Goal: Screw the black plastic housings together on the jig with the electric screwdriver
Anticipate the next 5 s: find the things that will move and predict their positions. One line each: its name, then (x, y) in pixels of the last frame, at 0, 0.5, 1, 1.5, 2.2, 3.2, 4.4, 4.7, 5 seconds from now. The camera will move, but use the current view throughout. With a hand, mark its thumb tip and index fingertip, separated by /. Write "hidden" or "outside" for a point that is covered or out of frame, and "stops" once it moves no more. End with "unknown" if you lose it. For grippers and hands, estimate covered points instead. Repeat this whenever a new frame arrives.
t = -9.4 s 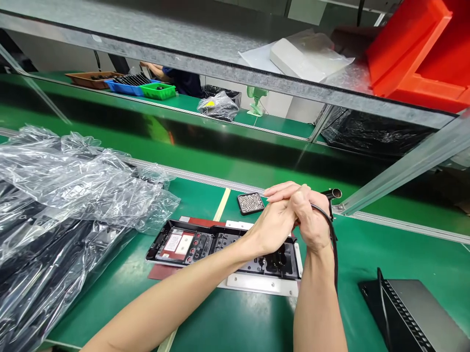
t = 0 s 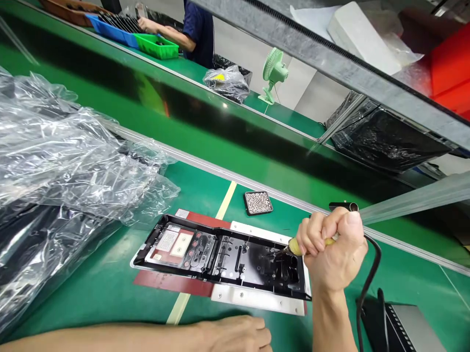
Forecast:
yellow-handled corded electric tool: (308, 245) (302, 246) (299, 244) (301, 244) (301, 244) (296, 245) stops
right hand: (349, 210)/(330, 238) (344, 213)/(331, 241) (339, 216)/(329, 241) (339, 213)/(328, 238) (340, 214)/(329, 242) (337, 215)/(324, 244) (339, 221)/(323, 249) stops

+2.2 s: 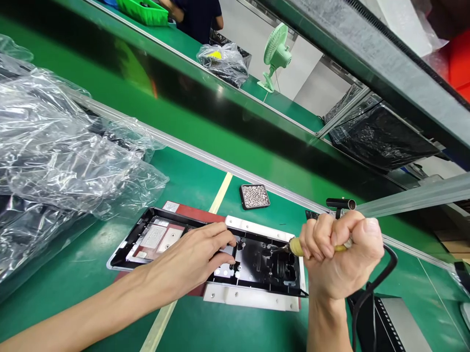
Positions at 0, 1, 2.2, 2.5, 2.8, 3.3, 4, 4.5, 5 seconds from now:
left hand: (229, 252)/(231, 252) (224, 246)/(227, 257) (224, 247)/(228, 257) (223, 247)/(226, 259) (224, 248)/(225, 260) (223, 247)/(223, 261) (223, 246)/(219, 262) (225, 246)/(220, 262) (228, 246)/(222, 260)
right hand: (356, 215)/(343, 246) (354, 217)/(337, 249) (358, 224)/(337, 255) (357, 224)/(337, 255) (358, 225)/(337, 255) (359, 227)/(338, 256) stops

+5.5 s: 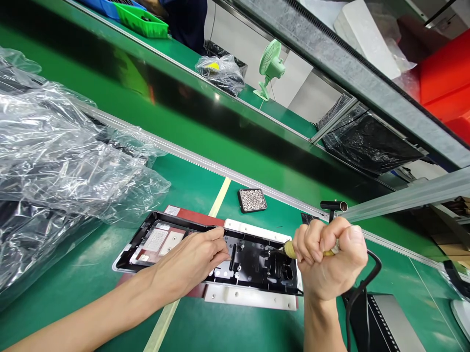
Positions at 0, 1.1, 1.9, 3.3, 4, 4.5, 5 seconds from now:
yellow-handled corded electric tool: (300, 250) (300, 249) (300, 248) (276, 267) (257, 267) (257, 270) (274, 278)
right hand: (345, 222)/(329, 251) (345, 220)/(329, 248) (341, 218)/(329, 247) (335, 227)/(319, 272) (302, 229)/(290, 273) (307, 231)/(288, 272) (314, 236)/(289, 276)

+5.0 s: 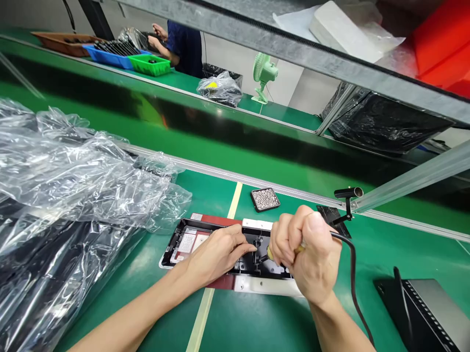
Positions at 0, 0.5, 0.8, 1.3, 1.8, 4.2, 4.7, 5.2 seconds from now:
yellow-handled corded electric tool: (283, 251) (303, 247) (302, 249) (304, 262) (296, 254) hidden hidden (293, 264)
right hand: (311, 213)/(297, 250) (307, 212)/(298, 250) (300, 218)/(293, 254) (300, 224)/(299, 263) (293, 228)/(281, 252) unknown

